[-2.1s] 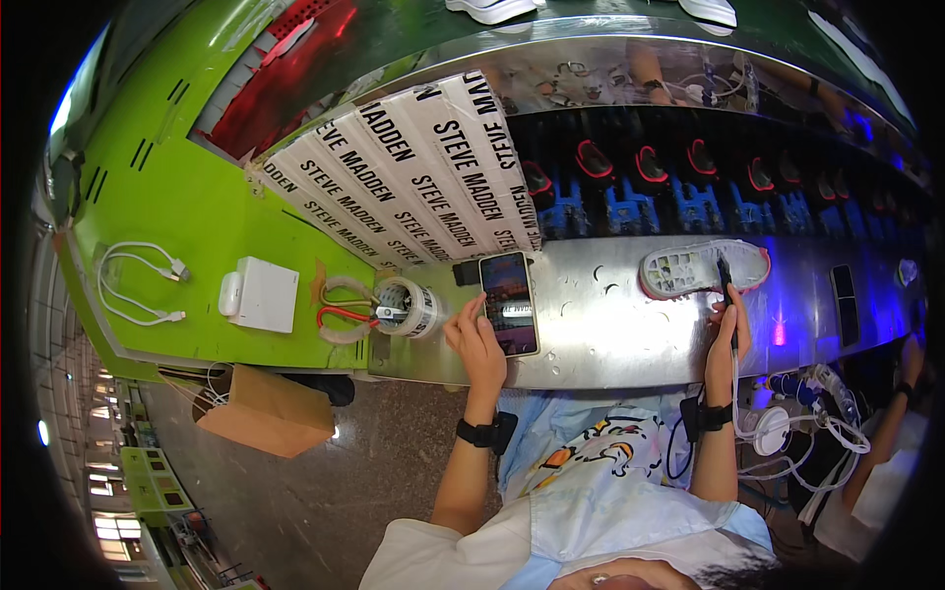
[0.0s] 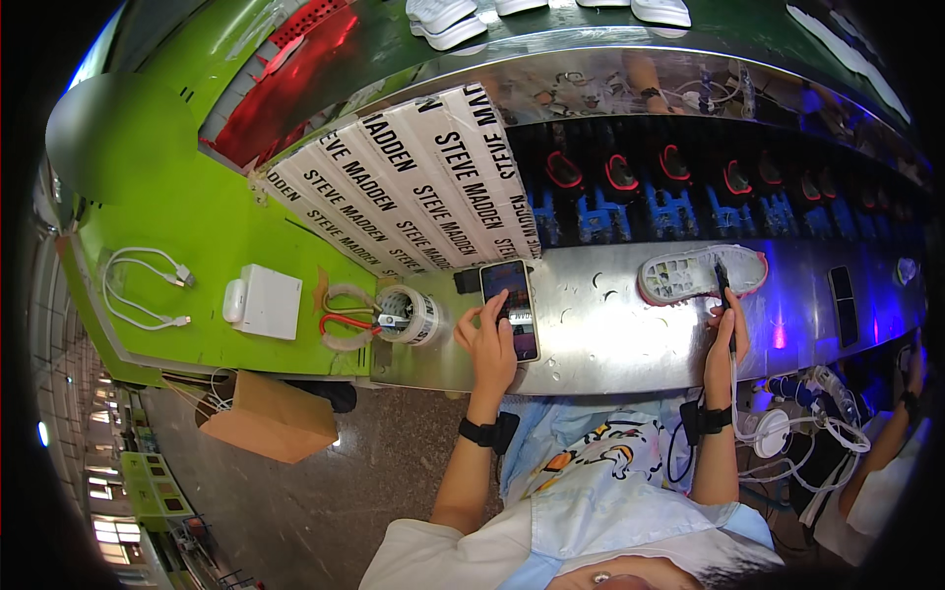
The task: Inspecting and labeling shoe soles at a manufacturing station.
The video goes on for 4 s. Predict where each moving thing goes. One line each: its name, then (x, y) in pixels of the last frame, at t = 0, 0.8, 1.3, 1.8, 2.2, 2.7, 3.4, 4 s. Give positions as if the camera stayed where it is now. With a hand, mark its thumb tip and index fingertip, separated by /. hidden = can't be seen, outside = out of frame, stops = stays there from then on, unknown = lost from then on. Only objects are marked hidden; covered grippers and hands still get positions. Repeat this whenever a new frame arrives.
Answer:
black glue brush with tube: hidden (725, 285) (723, 287) (722, 292) (771, 324) (643, 302) (639, 359) (605, 357)
white shoe sole: (440, 12) (440, 12) (425, 14) outside (571, 202) (595, 303) (602, 337) (610, 274)
left hand: (507, 321)/(500, 299) (337, 128)/(348, 117) (440, 4)/(424, 38) outside (543, 194)/(572, 172) (566, 294)/(603, 286) (629, 301)/(641, 321) (583, 276)/(628, 259)

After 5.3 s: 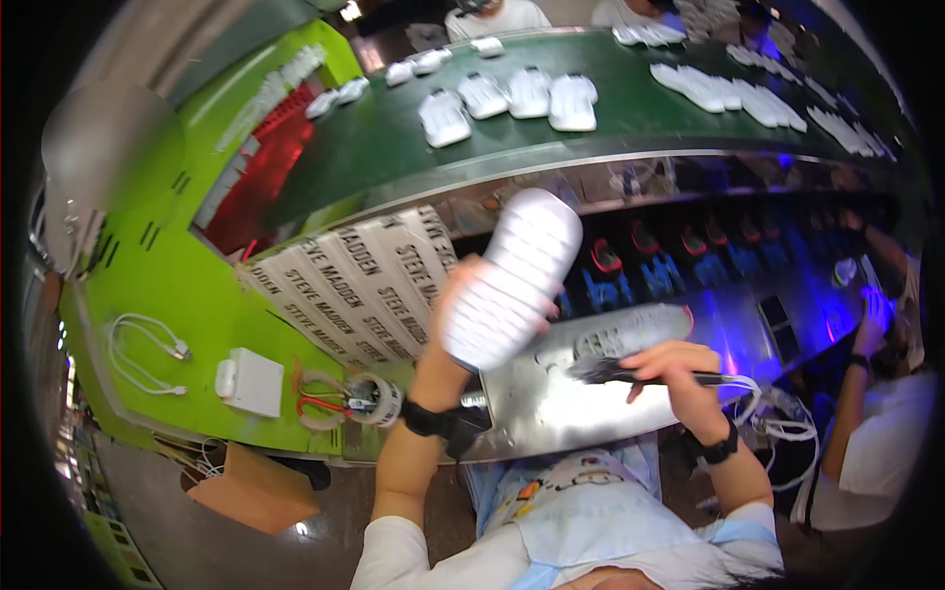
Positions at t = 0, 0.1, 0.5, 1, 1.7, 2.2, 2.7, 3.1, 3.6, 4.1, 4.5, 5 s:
black glue brush with tube: (650, 375) (683, 352) (661, 353) (593, 359) (588, 366) (578, 398) (616, 369) (603, 376) (584, 393) (598, 417) (642, 371) (665, 329)
white shoe sole: (511, 280) (350, 195) (251, 212) stops
white shoe sole: (444, 118) (444, 118) (428, 115) (531, 371) (526, 349) (557, 360) (568, 347) (546, 347) (545, 342) (581, 375) (559, 341) (258, 203)
white shoe sole: (483, 94) (483, 94) (483, 94) (483, 94) (483, 94) (483, 94) (483, 94) (483, 94) (483, 94) (483, 94) (483, 94) (415, 111)
left hand: (489, 267)/(537, 257) (366, 207)/(394, 182) (417, 115)/(417, 119) (508, 367)/(542, 359) (505, 345)/(535, 330) (529, 343)/(561, 347) (519, 340)/(560, 331) (518, 350)/(553, 329) (516, 336)/(565, 326) (577, 353)/(598, 355) (544, 323)/(568, 309) (415, 113)/(401, 123)
right hand: (660, 365)/(641, 373) (698, 345)/(675, 347) (650, 366)/(648, 343) (574, 368)/(566, 349) (572, 376)/(560, 363) (573, 415)/(556, 401) (609, 381)/(602, 365) (573, 377)/(570, 358) (572, 393)/(562, 397) (595, 421)/(587, 421) (629, 367)/(618, 371) (674, 338)/(667, 322)

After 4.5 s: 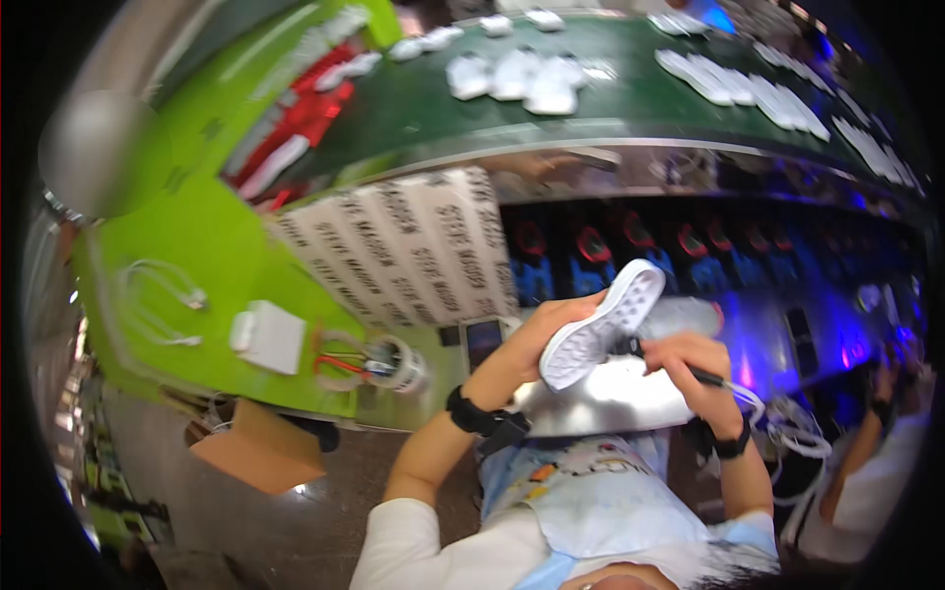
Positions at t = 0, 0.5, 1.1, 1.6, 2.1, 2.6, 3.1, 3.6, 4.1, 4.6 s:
black glue brush with tube: (679, 364) (706, 326) (692, 280) (626, 374) (587, 400) (613, 398) (620, 342) (619, 389) (647, 391) (706, 347)
white shoe sole: (601, 323) (291, 157) stops
white shoe sole: (468, 77) (469, 77) (448, 100) (533, 333) (569, 338) (596, 367) (581, 346) (575, 328) (621, 355) (428, 168)
left hand: (589, 303)/(612, 293) (472, 80)/(456, 87) (418, 103)/(405, 103) (520, 320)/(546, 302) (545, 349)/(573, 341) (586, 344)/(602, 356) (555, 343)/(588, 326) (544, 315)/(587, 306) (603, 341)/(619, 333) (467, 169)/(507, 160)
right hand: (668, 358)/(655, 361) (712, 336)/(709, 319) (712, 304)/(706, 283) (618, 383)/(609, 356) (589, 401)/(582, 389) (609, 411)/(595, 399) (608, 362)/(608, 341) (597, 394)/(586, 401) (626, 406)/(616, 404) (725, 338)/(699, 344)

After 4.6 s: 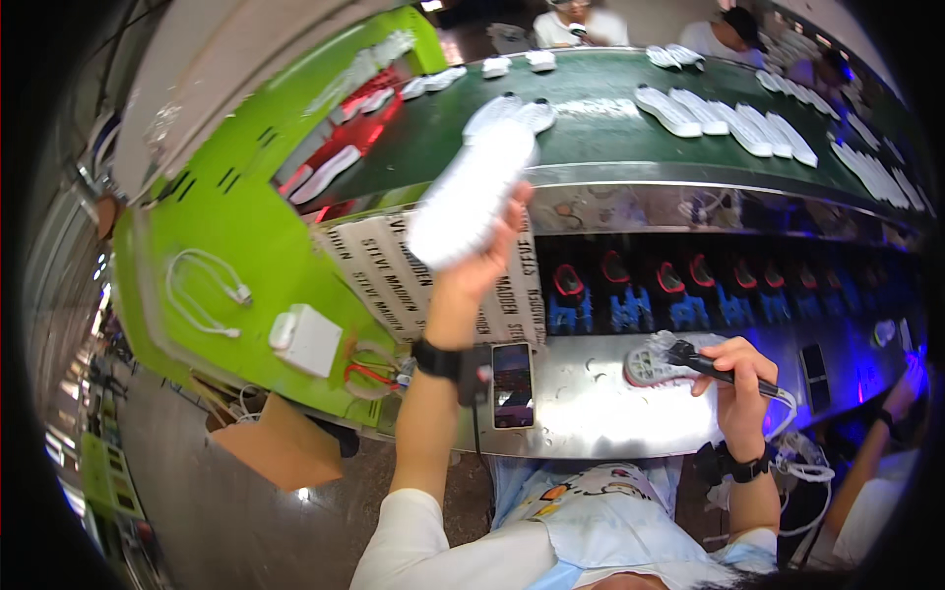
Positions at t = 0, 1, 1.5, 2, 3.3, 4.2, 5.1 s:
black glue brush with tube: (718, 372) (618, 390) (599, 425) (651, 429) (642, 419) (705, 360) (621, 399)
white shoe sole: (471, 195) (331, 171) (331, 171) (331, 171) (331, 171) (331, 171) hidden
white shoe sole: (492, 115) (585, 391) (577, 355) (593, 405) (637, 372) (349, 166) (349, 166)
white shoe sole: (532, 118) (532, 118) (532, 118) (532, 118) (532, 118) (532, 118) (594, 372)
left hand: (504, 198)/(542, 192) (552, 385)/(586, 383) (548, 347)/(587, 349) (605, 357)/(611, 393) (628, 355)/(643, 360) (450, 121)/(428, 121) (560, 368)/(592, 364)
right hand: (735, 363)/(711, 369) (612, 394)/(611, 378) (591, 426)/(581, 410) (645, 444)/(631, 433) (630, 426)/(622, 424) (724, 355)/(708, 353) (609, 406)/(606, 390)

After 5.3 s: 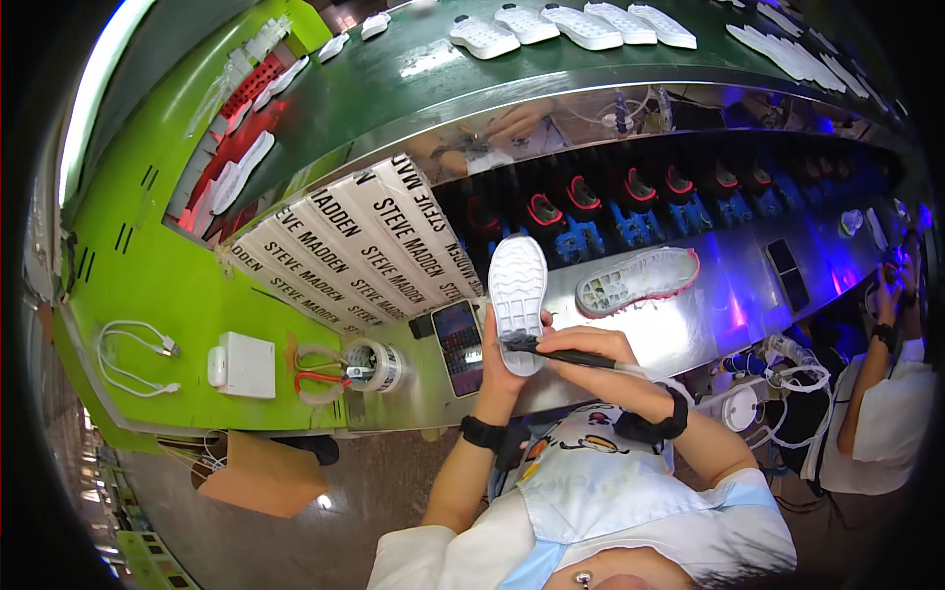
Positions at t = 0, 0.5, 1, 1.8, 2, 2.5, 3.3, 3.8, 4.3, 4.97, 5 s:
black glue brush with tube: (564, 354) (582, 390) (558, 377) (601, 358) (619, 361) (670, 310) (674, 302) (577, 333) (579, 382) (575, 324) (563, 353)
white shoe sole: (518, 304) (533, 361) (530, 309) (572, 312) (571, 319) (398, 165) (236, 176) stops
white shoe sole: (483, 37) (483, 37) (483, 37) (483, 37) (483, 37) (483, 37) (416, 178) (534, 335) (569, 329) (536, 313) (533, 313)
left hand: (485, 306)/(529, 292) (561, 327)/(564, 349) (508, 314)/(546, 292) (550, 301)/(574, 299) (548, 310)/(576, 305) (381, 160)/(428, 138) (404, 198)/(407, 175) (506, 337)/(542, 333) (536, 298)/(564, 304) (514, 311)/(549, 288) (515, 310)/(550, 289)
right hand: (556, 373)/(541, 355) (586, 391)/(565, 387) (549, 388)/(536, 368) (585, 367)/(574, 363) (596, 376)/(586, 372) (693, 291)/(663, 309) (660, 315)/(659, 290) (573, 339)/(565, 323) (575, 392)/(556, 386) (562, 346)/(555, 326) (554, 361)/(545, 342)

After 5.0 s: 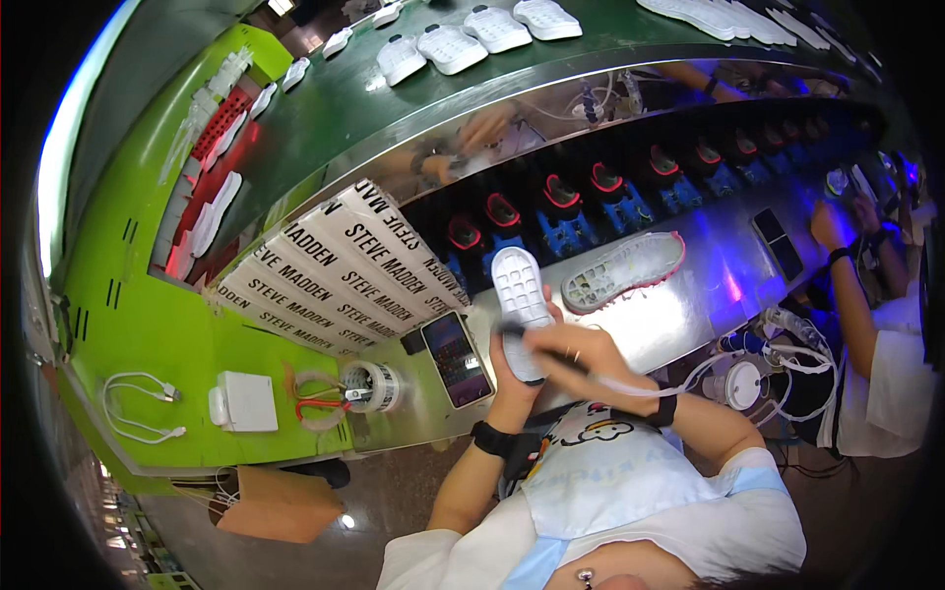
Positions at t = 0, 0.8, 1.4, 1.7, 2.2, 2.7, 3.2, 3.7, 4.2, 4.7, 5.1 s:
black glue brush with tube: (552, 353) (594, 352) (655, 309) (667, 272) (666, 263) (549, 356) (544, 380) (606, 322) (545, 381) (587, 352) (599, 361)
white shoe sole: (523, 313) (561, 306) (530, 263) (193, 240) stops
white shoe sole: (399, 59) (399, 59) (399, 59) (399, 59) (339, 119) (528, 329) (505, 314) (543, 329) (518, 308) (520, 302) (563, 313)
left hand: (502, 313)/(535, 288) (541, 286)/(570, 292) (502, 239)/(548, 233) (349, 80)/(369, 75) (338, 152)/(343, 139) (505, 322)/(532, 309) (475, 313)/(513, 301) (487, 293)/(531, 295) (495, 309)/(528, 286) (491, 282)/(537, 272) (557, 283)/(585, 292)
right hand: (544, 362)/(533, 344) (574, 361)/(566, 362) (656, 293)/(635, 308) (685, 261)/(661, 268) (662, 275)/(656, 247) (557, 368)/(547, 357) (549, 394)/(530, 385) (600, 342)/(585, 328) (537, 389)/(529, 374) (564, 363)/(557, 374) (583, 371)/(577, 373)

